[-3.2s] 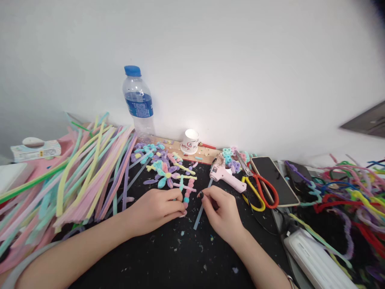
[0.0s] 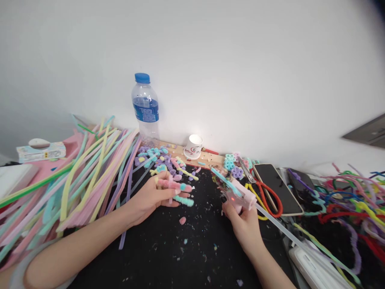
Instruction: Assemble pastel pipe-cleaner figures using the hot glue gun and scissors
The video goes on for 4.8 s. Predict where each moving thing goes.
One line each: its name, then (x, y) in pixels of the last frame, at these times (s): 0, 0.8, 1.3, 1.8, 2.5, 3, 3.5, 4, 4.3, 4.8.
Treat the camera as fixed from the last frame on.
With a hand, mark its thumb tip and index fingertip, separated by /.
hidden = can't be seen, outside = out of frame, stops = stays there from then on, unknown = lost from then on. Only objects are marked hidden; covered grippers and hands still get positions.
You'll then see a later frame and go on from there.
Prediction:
pink hot glue gun: (237, 195) (224, 200) stops
left hand: (181, 189)/(171, 186) (182, 187)/(178, 179) (182, 186)/(178, 179) (181, 186)/(178, 179) (181, 186)/(178, 179) (182, 187)/(180, 179) stops
right hand: (224, 200)/(224, 197) (217, 208)/(213, 208) (217, 209)/(214, 210) stops

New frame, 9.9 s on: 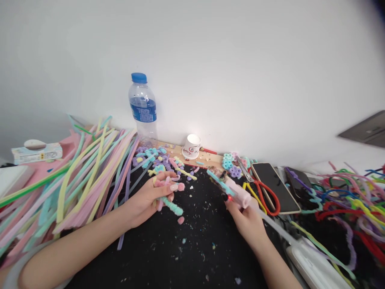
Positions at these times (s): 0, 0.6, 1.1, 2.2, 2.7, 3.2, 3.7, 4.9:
pink hot glue gun: (233, 192) (225, 182) stops
pink and mint pipe-cleaner figure: (168, 194) (166, 195) (165, 193) (172, 202) stops
small pink pipe-cleaner piece: (181, 220) (181, 220) (180, 219) (197, 204) (201, 200) (201, 203) (201, 203) (199, 208)
left hand: (177, 184)/(176, 176) (176, 185)/(175, 176) (176, 183)/(176, 175) (186, 198)/(180, 185) stops
right hand: (226, 198)/(223, 191) (228, 193)/(230, 176) (183, 218)/(182, 218) (197, 208)/(197, 202) (200, 204)/(196, 196) (202, 198)/(200, 203) (201, 198)/(199, 202) (198, 210)/(199, 205)

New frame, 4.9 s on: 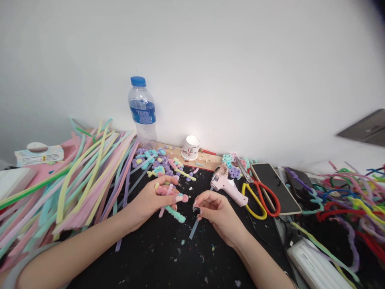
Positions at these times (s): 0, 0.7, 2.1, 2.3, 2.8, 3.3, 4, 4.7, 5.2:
left hand: (184, 196)/(179, 183) (185, 197)/(179, 185) (184, 203)/(180, 189) stops
right hand: (196, 210)/(197, 205) (197, 209)/(196, 201) (196, 209)/(196, 198) (195, 209)/(196, 199) (195, 211)/(195, 199) (194, 210)/(194, 200) (193, 208)/(193, 209) (192, 209)/(190, 217) (191, 209)/(190, 218)

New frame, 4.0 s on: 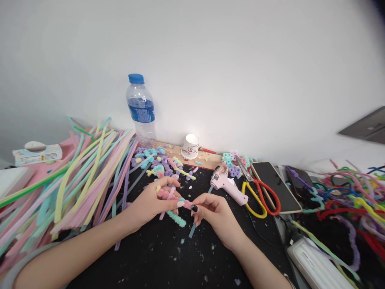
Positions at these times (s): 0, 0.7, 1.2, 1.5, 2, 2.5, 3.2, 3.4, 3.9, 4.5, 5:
pink and mint pipe-cleaner figure: (171, 204) (171, 204) (171, 204) (171, 204) (171, 204) (172, 203) (176, 210) (176, 209) (175, 206) (179, 200) (182, 196)
small pink pipe-cleaner piece: (191, 206) (190, 206) (190, 207) (190, 207) (191, 207) (191, 200) (190, 221) (184, 226) (178, 228) (176, 220) (182, 213)
left hand: (184, 200)/(179, 187) (184, 200)/(179, 187) (184, 201)/(179, 187) (183, 201)/(179, 188) (184, 201)/(179, 187) (176, 186)/(180, 180) (180, 196)/(183, 190) (181, 210)/(184, 190) (180, 208)/(183, 191) (183, 195)/(179, 199) (180, 191)/(180, 191)
right hand: (193, 207)/(192, 208) (191, 208)/(189, 216) (190, 208)/(189, 217) (190, 208)/(190, 218) (191, 207)/(191, 216) (204, 193)/(197, 203) (258, 183)/(259, 171) (230, 185)/(224, 178) (194, 185)/(190, 189) (197, 184)/(193, 191) (201, 184)/(197, 193)

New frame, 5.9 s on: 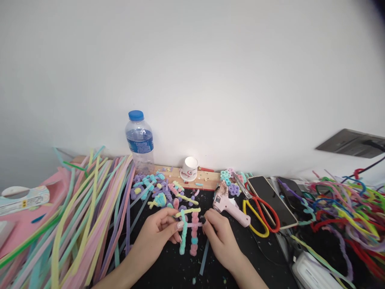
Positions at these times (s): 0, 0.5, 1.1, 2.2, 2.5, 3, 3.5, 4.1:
pink and mint pipe-cleaner figure: (189, 229) (191, 240) (188, 245) (188, 238) (189, 234) (188, 238) (187, 247) (183, 248)
small pink pipe-cleaner piece: (193, 253) (191, 266) (188, 271) (195, 260) (197, 248) (194, 260) (186, 275) (184, 283)
left hand: (184, 221)/(182, 216) (186, 223)/(186, 227) (183, 223)/(177, 240) (181, 219)/(173, 237) (180, 217)/(175, 235) (180, 217)/(176, 234) (183, 223)/(175, 238) (172, 218)/(168, 232)
right hand: (204, 218)/(210, 233) (203, 218)/(211, 233) (202, 220)/(207, 234) (207, 217)/(206, 230) (203, 220)/(204, 231) (201, 221)/(207, 238) (201, 221)/(207, 236) (199, 224)/(201, 232)

